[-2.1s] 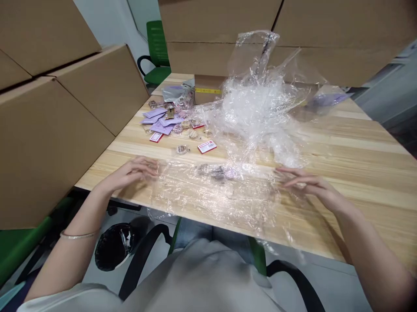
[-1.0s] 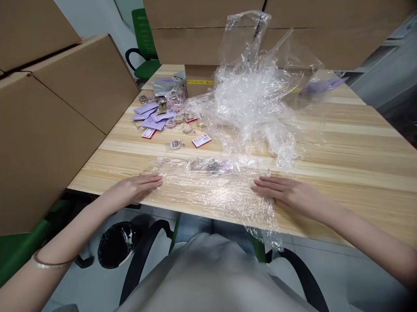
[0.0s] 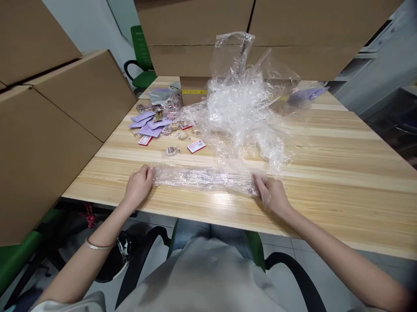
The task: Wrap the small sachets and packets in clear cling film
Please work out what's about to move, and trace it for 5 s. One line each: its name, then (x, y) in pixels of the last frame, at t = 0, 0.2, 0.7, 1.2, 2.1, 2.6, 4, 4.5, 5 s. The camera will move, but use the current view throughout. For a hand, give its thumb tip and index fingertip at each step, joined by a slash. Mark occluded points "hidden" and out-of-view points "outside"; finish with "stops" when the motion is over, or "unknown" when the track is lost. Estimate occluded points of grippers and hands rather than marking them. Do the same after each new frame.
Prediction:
clear cling film sheet: (205, 179) (203, 179) (197, 179) (188, 175) (187, 172) (208, 178) (322, 164) (353, 115) (306, 94)
small clear packets with dark contents: (205, 179) (204, 177) (202, 178) (196, 177) (191, 175) (204, 176) (319, 153) (350, 107) hidden
left hand: (153, 169)/(151, 176) (155, 172)/(150, 166) (232, 196)/(233, 180) (218, 194)/(224, 182) (165, 162)/(166, 164) (206, 185)/(215, 174) (211, 163)/(215, 151) (206, 149)/(207, 147) (206, 151)/(208, 147)

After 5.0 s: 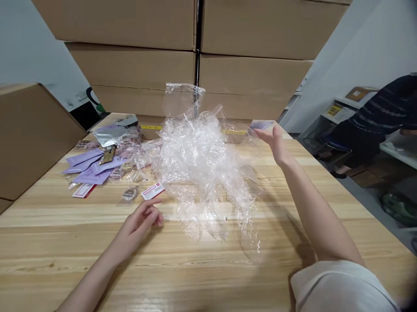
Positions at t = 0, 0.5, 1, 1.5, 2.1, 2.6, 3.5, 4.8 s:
clear cling film sheet: hidden (264, 107) (181, 237) (102, 285) (132, 282) (166, 261) (146, 252) (143, 269)
left hand: (156, 211)/(162, 201) (152, 220)/(161, 210) (173, 232)/(173, 213) (104, 265)/(66, 300) (129, 239)/(138, 234) (97, 232)/(99, 233) (97, 201)/(100, 206) (82, 180)/(89, 170)
right hand: (270, 126)/(252, 134) (260, 115)/(230, 116) outside (151, 290)/(164, 246) (159, 229)/(169, 224) (226, 223)/(230, 216) (224, 209)/(215, 214) (177, 259)/(164, 236)

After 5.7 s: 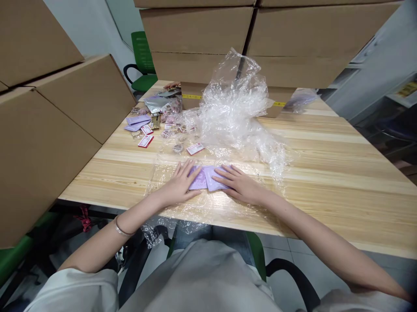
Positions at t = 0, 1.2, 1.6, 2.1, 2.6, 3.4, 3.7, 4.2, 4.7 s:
clear cling film sheet: (202, 192) (202, 192) (202, 195) (206, 182) (211, 178) (212, 185) stops
bunch of lilac sachets: (207, 179) (212, 179) (212, 179) (215, 186) (218, 183) (217, 187) (211, 186) (214, 184) (215, 184)
left hand: (201, 191)/(204, 168) (148, 189)/(159, 182) (156, 200)/(164, 189) (148, 177)/(148, 193) (168, 193)/(174, 177) (183, 185)/(178, 192) (173, 178)/(171, 173) (170, 180)/(176, 181) (193, 183)/(201, 169)
right hand: (223, 191)/(212, 176) (274, 192)/(258, 190) (265, 206)/(252, 191) (261, 174)/(259, 188) (253, 185)/(253, 167) (247, 185)/(252, 196) (256, 180)/(260, 181) (257, 187)/(250, 188) (247, 187)/(257, 175)

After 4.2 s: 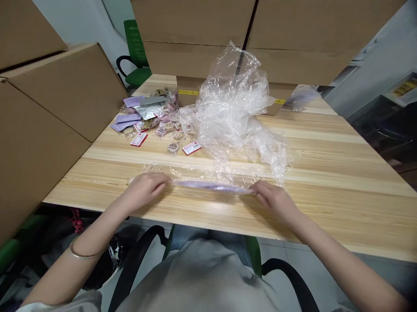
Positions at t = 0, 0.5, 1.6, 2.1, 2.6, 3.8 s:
clear cling film sheet: (210, 185) (207, 185) (190, 181) (209, 181) (209, 183) hidden
bunch of lilac sachets: (210, 186) (211, 185) (201, 184) (208, 184) (209, 184) hidden
left hand: (165, 182)/(171, 182) (188, 185)/(197, 171) (170, 189)/(163, 183) (203, 199)/(214, 182) (210, 209)/(218, 188) (213, 165)/(217, 152)
right hand: (255, 189)/(248, 191) (245, 189)/(255, 176) (217, 201)/(209, 184) (218, 197)/(217, 177) (220, 200)/(214, 183) unknown

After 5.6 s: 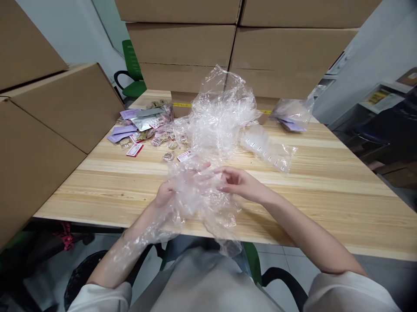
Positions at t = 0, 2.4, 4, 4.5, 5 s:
bunch of lilac sachets: (122, 133) (122, 133) (121, 132) (128, 134) (176, 157)
left hand: (192, 175)/(201, 168) (174, 168)/(167, 151) (139, 132)/(130, 122) (136, 141)/(130, 131) (170, 165)/(177, 154)
right hand: (218, 186)/(215, 178) (245, 178)/(243, 156) (224, 204)/(217, 182) stops

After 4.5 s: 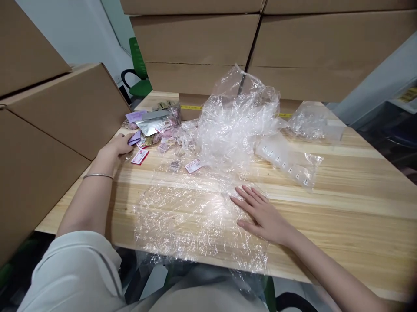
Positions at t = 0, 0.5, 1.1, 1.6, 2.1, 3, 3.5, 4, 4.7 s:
clear cling film sheet: (202, 221) (202, 221) (202, 221) (202, 221) (212, 219) (212, 211) (212, 210) (217, 203) (219, 202)
bunch of lilac sachets: (134, 139) (184, 169) (206, 200) (206, 200) (206, 200) (206, 200) (206, 200) (214, 203) (216, 202)
left hand: (141, 147)/(136, 136) (178, 179)/(185, 165) (139, 204)/(154, 192) (143, 232)/(159, 212) (156, 219)/(161, 210) (162, 230)/(176, 212) (148, 225)/(155, 218) (157, 197)/(153, 200) (168, 191)/(165, 190)
right hand: (239, 223)/(231, 197) (239, 224)/(230, 198) (288, 239)/(271, 223) (283, 246)/(261, 241) (266, 236)/(260, 232) (279, 237)/(267, 211) (285, 241)/(269, 233) (289, 204)/(286, 212) (274, 198)/(291, 211)

